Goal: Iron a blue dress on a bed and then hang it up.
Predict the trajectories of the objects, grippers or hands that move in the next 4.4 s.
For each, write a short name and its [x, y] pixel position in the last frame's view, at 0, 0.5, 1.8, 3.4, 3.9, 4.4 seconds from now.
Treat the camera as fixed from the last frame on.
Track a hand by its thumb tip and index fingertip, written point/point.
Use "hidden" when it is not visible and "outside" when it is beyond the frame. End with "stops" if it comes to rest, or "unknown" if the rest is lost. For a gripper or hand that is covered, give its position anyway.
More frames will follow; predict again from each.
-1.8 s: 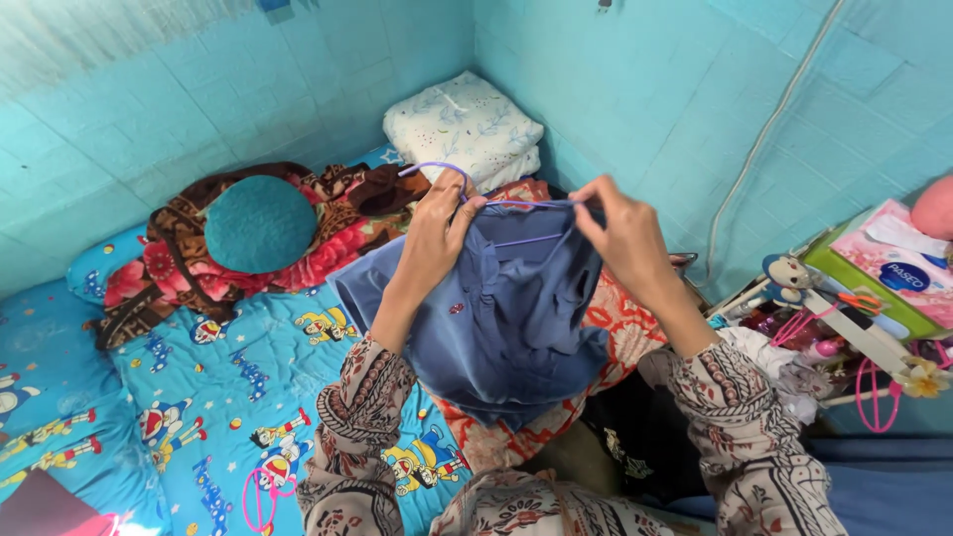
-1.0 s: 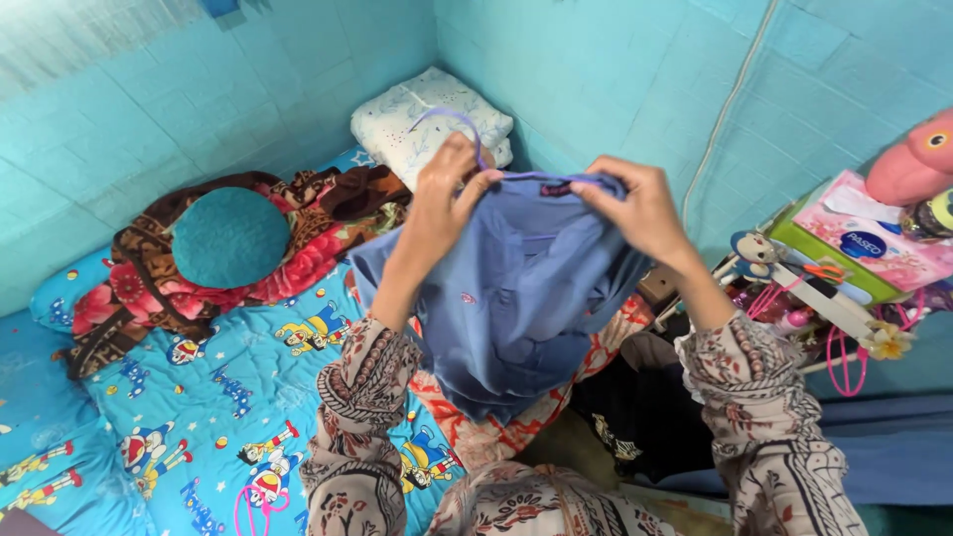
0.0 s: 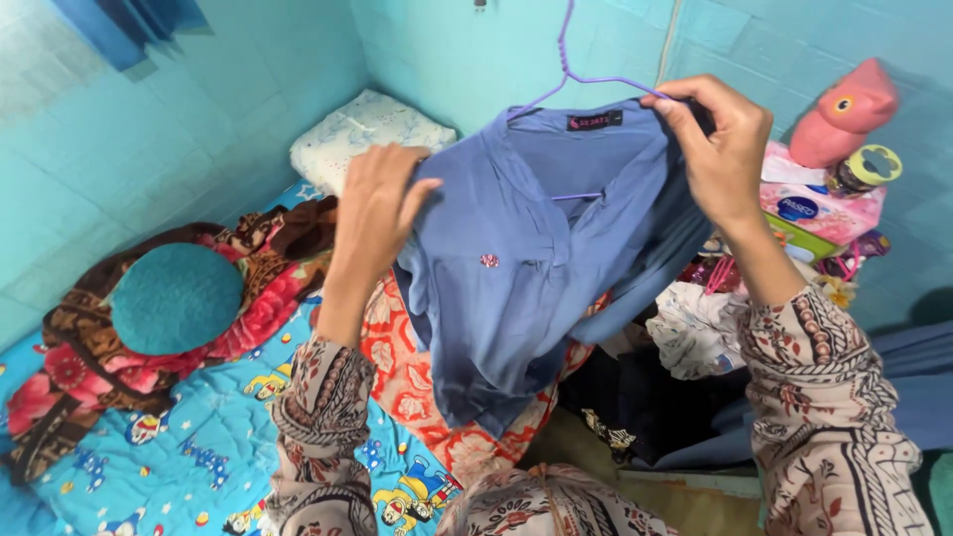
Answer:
blue dress: [529, 268] [569, 257] [680, 196] [726, 290] [890, 363] outside
purple wire hanger: [573, 92] [739, 68] outside [868, 126] outside hidden
left hand: [439, 177]/[424, 154] [537, 108]/[529, 108] outside [797, 34]/[801, 28] outside unknown
right hand: [664, 96]/[658, 93] [947, 156]/outside outside unknown

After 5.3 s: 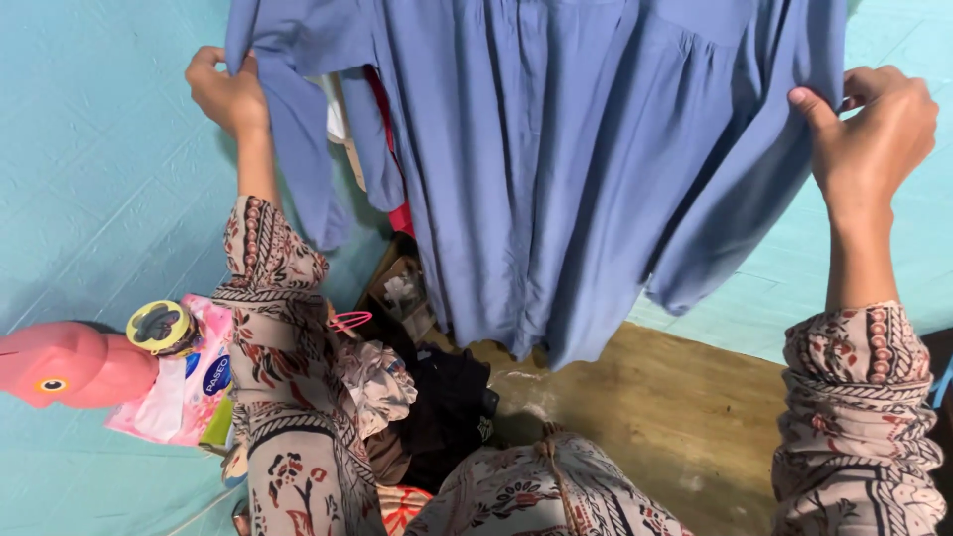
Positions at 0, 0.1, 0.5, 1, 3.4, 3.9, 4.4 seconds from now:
blue dress: [543, 156] [537, 189] [495, 223] [446, 238] stops
left hand: [253, 51]/[234, 61] [256, 100]/[237, 108] [288, 190]/[258, 181] [389, 146]/[365, 130] [575, 120]/[570, 101] [570, 122]/[565, 102] [567, 115]/[563, 91]
right hand: [802, 113]/[842, 100] [776, 146]/[811, 133] [723, 171]/[747, 168] [670, 163]/[686, 161] unknown

